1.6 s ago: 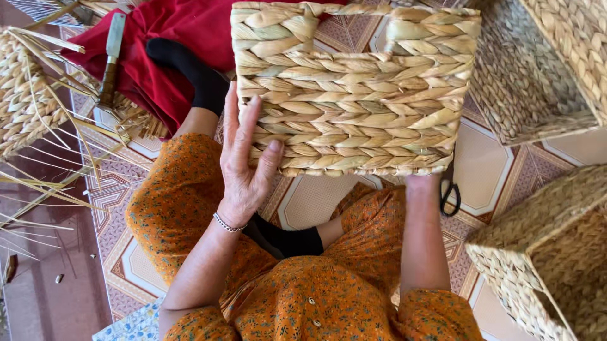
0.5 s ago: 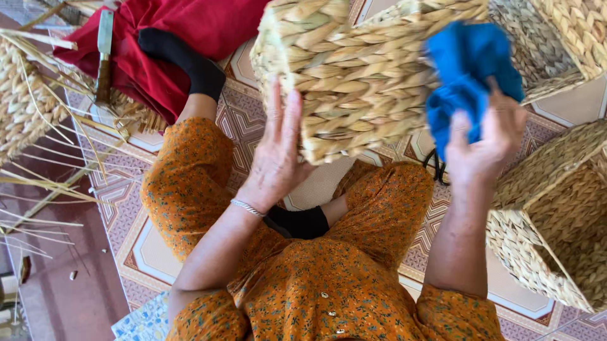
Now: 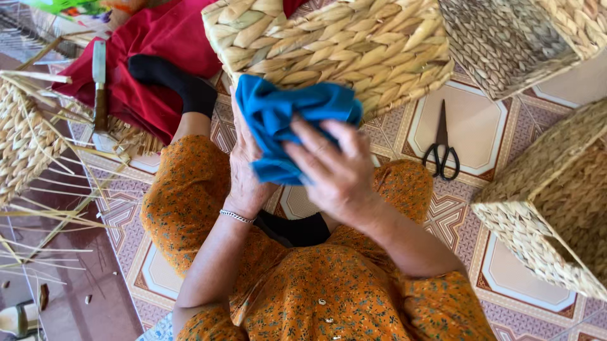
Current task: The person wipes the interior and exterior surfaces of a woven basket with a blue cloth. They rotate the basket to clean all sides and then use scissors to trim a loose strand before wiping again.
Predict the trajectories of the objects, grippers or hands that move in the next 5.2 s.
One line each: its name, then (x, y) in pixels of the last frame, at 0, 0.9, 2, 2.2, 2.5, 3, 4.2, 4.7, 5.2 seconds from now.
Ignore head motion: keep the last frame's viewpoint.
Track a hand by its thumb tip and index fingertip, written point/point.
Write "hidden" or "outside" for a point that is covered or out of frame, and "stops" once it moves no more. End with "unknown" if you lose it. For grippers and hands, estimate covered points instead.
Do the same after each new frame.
woven rectangular basket with cut-out handles: (337, 52) (327, 26) (338, 55) (350, 61) (338, 59) (336, 67) (282, 24) (274, 29) (286, 23)
blue cloth: (289, 123) (312, 84) (349, 43) (461, 19) (344, 10) (406, 21) (345, 135) (334, 101) (335, 108)
left hand: (299, 141)/(246, 89) (288, 120)/(235, 64) (304, 148)/(259, 108) (309, 150)/(268, 107) (306, 156)/(263, 118) (305, 149)/(257, 110) outside (253, 17)/outside (256, 65)/(222, 47)
right hand: (308, 157)/(302, 139) (305, 112)/(302, 102) (348, 85)/(350, 68) (450, 11)/outside (307, 62)/(316, 37) (388, 52)/(395, 30) (341, 116)/(344, 111) (328, 82)/(341, 75) (335, 87)/(340, 76)

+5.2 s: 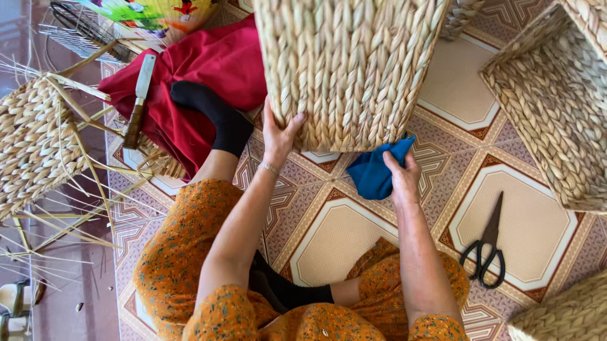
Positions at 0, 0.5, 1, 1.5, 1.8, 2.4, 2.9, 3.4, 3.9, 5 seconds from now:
woven rectangular basket with cut-out handles: (346, 66) (331, 44) (302, 5) stops
blue cloth: (377, 170) (413, 115) (437, 243) outside outside outside outside outside (538, 324) (480, 211)
woven rectangular basket with cut-out handles: (567, 314) (567, 314) (567, 314) (567, 314) outside outside outside (473, 179) (503, 154) (510, 167)
left hand: (304, 112)/(273, 86) (325, 95)/(289, 67) (324, 163)/(323, 146) (329, 201)/(332, 189) (323, 203)/(326, 192) (334, 215)/(342, 200) (397, 318)/(403, 210) (379, 229)/(339, 131) (411, 154)/(375, 80) (401, 152)/(395, 103)
right hand: (383, 149)/(391, 137) (416, 112)/(425, 97) (476, 243)/(471, 230) outside outside outside outside outside (587, 313)/(589, 308) (415, 236)/(440, 222)

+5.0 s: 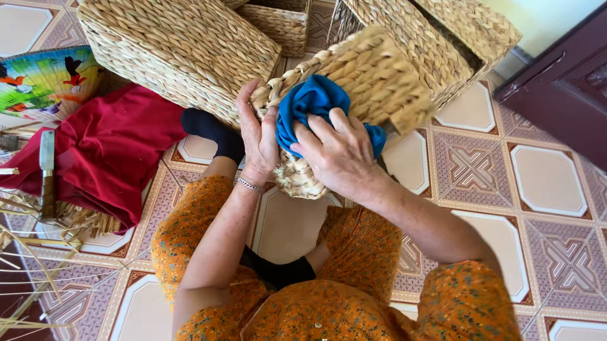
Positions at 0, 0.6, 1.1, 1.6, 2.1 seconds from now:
blue cloth: (321, 114) (361, 73) (419, 52) (302, 116) (368, 71)
woven rectangular basket with cut-out handles: (346, 104) (350, 116) (344, 116) (358, 107) (341, 122)
left hand: (273, 107)/(255, 80) (277, 103)/(268, 79) (287, 97)/(279, 78) (281, 107)/(267, 82) (270, 102)/(266, 82)
right hand: (300, 148)/(306, 130) (327, 98)/(350, 72) (400, 42)/(408, 34) (291, 142)/(293, 125) (346, 83)/(353, 70)

